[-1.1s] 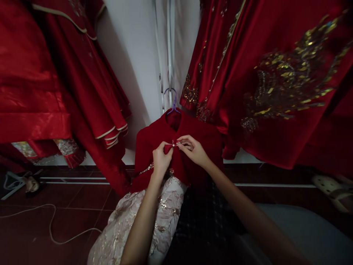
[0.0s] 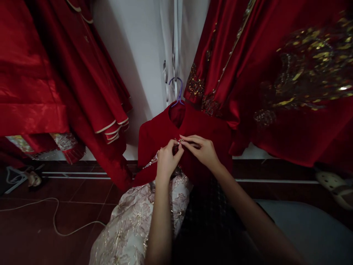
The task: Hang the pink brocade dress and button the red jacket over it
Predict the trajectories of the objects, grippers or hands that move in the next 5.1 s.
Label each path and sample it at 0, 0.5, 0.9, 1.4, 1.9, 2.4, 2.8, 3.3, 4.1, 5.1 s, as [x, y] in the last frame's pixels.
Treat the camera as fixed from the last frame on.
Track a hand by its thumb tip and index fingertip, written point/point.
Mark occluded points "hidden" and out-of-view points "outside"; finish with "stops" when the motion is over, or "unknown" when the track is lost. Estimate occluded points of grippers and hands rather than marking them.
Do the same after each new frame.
left hand: [182, 148]/[181, 147] [178, 149]/[179, 147] [177, 150]/[179, 148] [178, 150]/[180, 147] [180, 150]/[182, 147] [153, 151]/[152, 149] [162, 162]/[154, 158] [163, 164]/[160, 163] [159, 156]/[157, 155] [162, 156]/[162, 151]
right hand: [185, 144]/[180, 137] [180, 147]/[177, 137] [179, 148]/[178, 141] [180, 147]/[177, 140] [180, 145]/[180, 141] [180, 165]/[187, 151] [182, 168]/[181, 149] [199, 148]/[201, 143] [190, 166]/[193, 156] [166, 155]/[166, 145]

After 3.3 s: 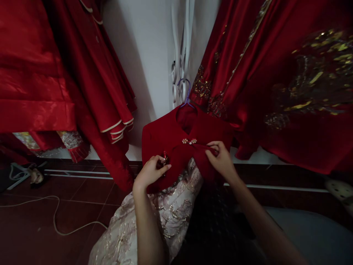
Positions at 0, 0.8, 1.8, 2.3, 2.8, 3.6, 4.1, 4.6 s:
left hand: [169, 166]/[166, 164] [164, 158]/[162, 156] [168, 158]/[168, 152] [168, 157]/[168, 152] [167, 156]/[168, 153] [163, 176]/[164, 170] [173, 172]/[169, 167] [174, 184]/[171, 168]
right hand: [206, 150]/[208, 145] [200, 169]/[203, 158] [172, 157]/[171, 147] [173, 157]/[174, 143] [173, 155]/[172, 144] [182, 178]/[183, 176] [186, 184]/[185, 177] [187, 173]/[188, 167]

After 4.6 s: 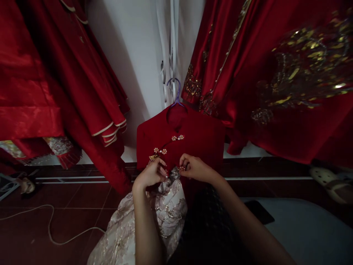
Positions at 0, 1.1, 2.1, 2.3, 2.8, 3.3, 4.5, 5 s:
left hand: [168, 183]/[166, 168] [169, 169]/[169, 165] [171, 167]/[170, 164] [171, 167]/[170, 164] [166, 177]/[164, 169] [171, 178]/[170, 174] [173, 171]/[170, 169] [159, 149]/[161, 153]
right hand: [181, 171]/[182, 166] [174, 168]/[172, 164] [174, 164]/[172, 163] [174, 164]/[173, 163] [184, 159]/[181, 158] [175, 179]/[178, 174] [176, 173]/[180, 170] [180, 175]/[183, 169]

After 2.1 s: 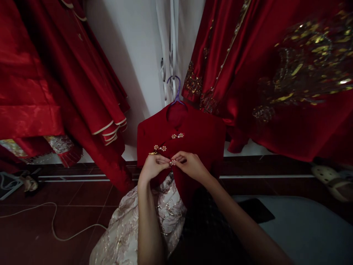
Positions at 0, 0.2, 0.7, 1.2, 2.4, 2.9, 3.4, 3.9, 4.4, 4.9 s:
left hand: [171, 165]/[171, 162] [171, 166]/[170, 163] [166, 175]/[164, 167] [171, 176]/[170, 173] [173, 169]/[170, 167] [159, 148]/[161, 152] [162, 150]/[161, 151] [181, 139]/[180, 136] [182, 139]/[183, 138] [176, 133]/[177, 127]
right hand: [174, 163]/[172, 161] [175, 163]/[173, 161] [184, 157]/[182, 157] [176, 177]/[178, 173] [176, 171]/[180, 168] [180, 173]/[183, 167] [175, 180]/[178, 174] [203, 188]/[202, 181] [198, 163]/[195, 159] [177, 121]/[189, 114]

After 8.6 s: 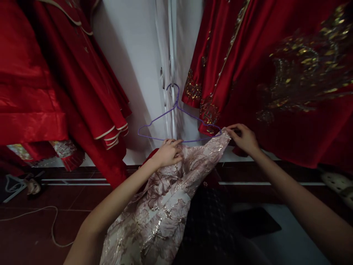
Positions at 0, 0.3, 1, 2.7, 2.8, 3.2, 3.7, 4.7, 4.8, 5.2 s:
pink brocade dress: [160, 205] [160, 204] [164, 201] [166, 194] [166, 195] [166, 196] [169, 196] [168, 198] [167, 197] [160, 200]
red jacket with flower buttons: [150, 157] [150, 157] [150, 157] hidden hidden [134, 149] [142, 137] [156, 151] [154, 151] [150, 150]
left hand: [181, 158]/[178, 158] [181, 158]/[177, 158] [188, 150]/[186, 152] unknown
right hand: [228, 132]/[228, 130] [230, 133]/[229, 131] [208, 121]/[205, 120] [215, 118]/[213, 118] [214, 118]/[213, 118] [212, 118]/[213, 119] [216, 118]/[216, 119] [199, 118]/[206, 124] [193, 121]/[199, 125] [179, 139]/[182, 141]

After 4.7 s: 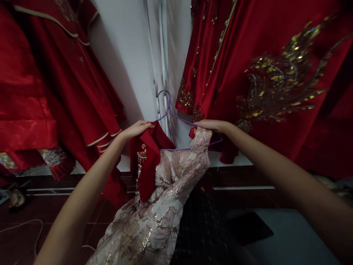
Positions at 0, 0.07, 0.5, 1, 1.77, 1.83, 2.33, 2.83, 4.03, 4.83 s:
pink brocade dress: [157, 206] [156, 206] [150, 209] stops
red jacket with flower buttons: [148, 158] [146, 158] [142, 157] [150, 152] [144, 159] [143, 158] [143, 158] [155, 151] [168, 152] [169, 154]
left hand: [154, 126]/[155, 131] [152, 126]/[153, 130] [152, 128]/[154, 132] [155, 130]/[153, 135] [150, 128]/[152, 132] [149, 127]/[149, 132] [148, 128]/[147, 133] [155, 130]/[153, 136] [164, 146]/[163, 143] [170, 156]/[170, 154]
right hand: [190, 125]/[197, 131] [185, 128]/[190, 132] [171, 145]/[175, 147] unknown

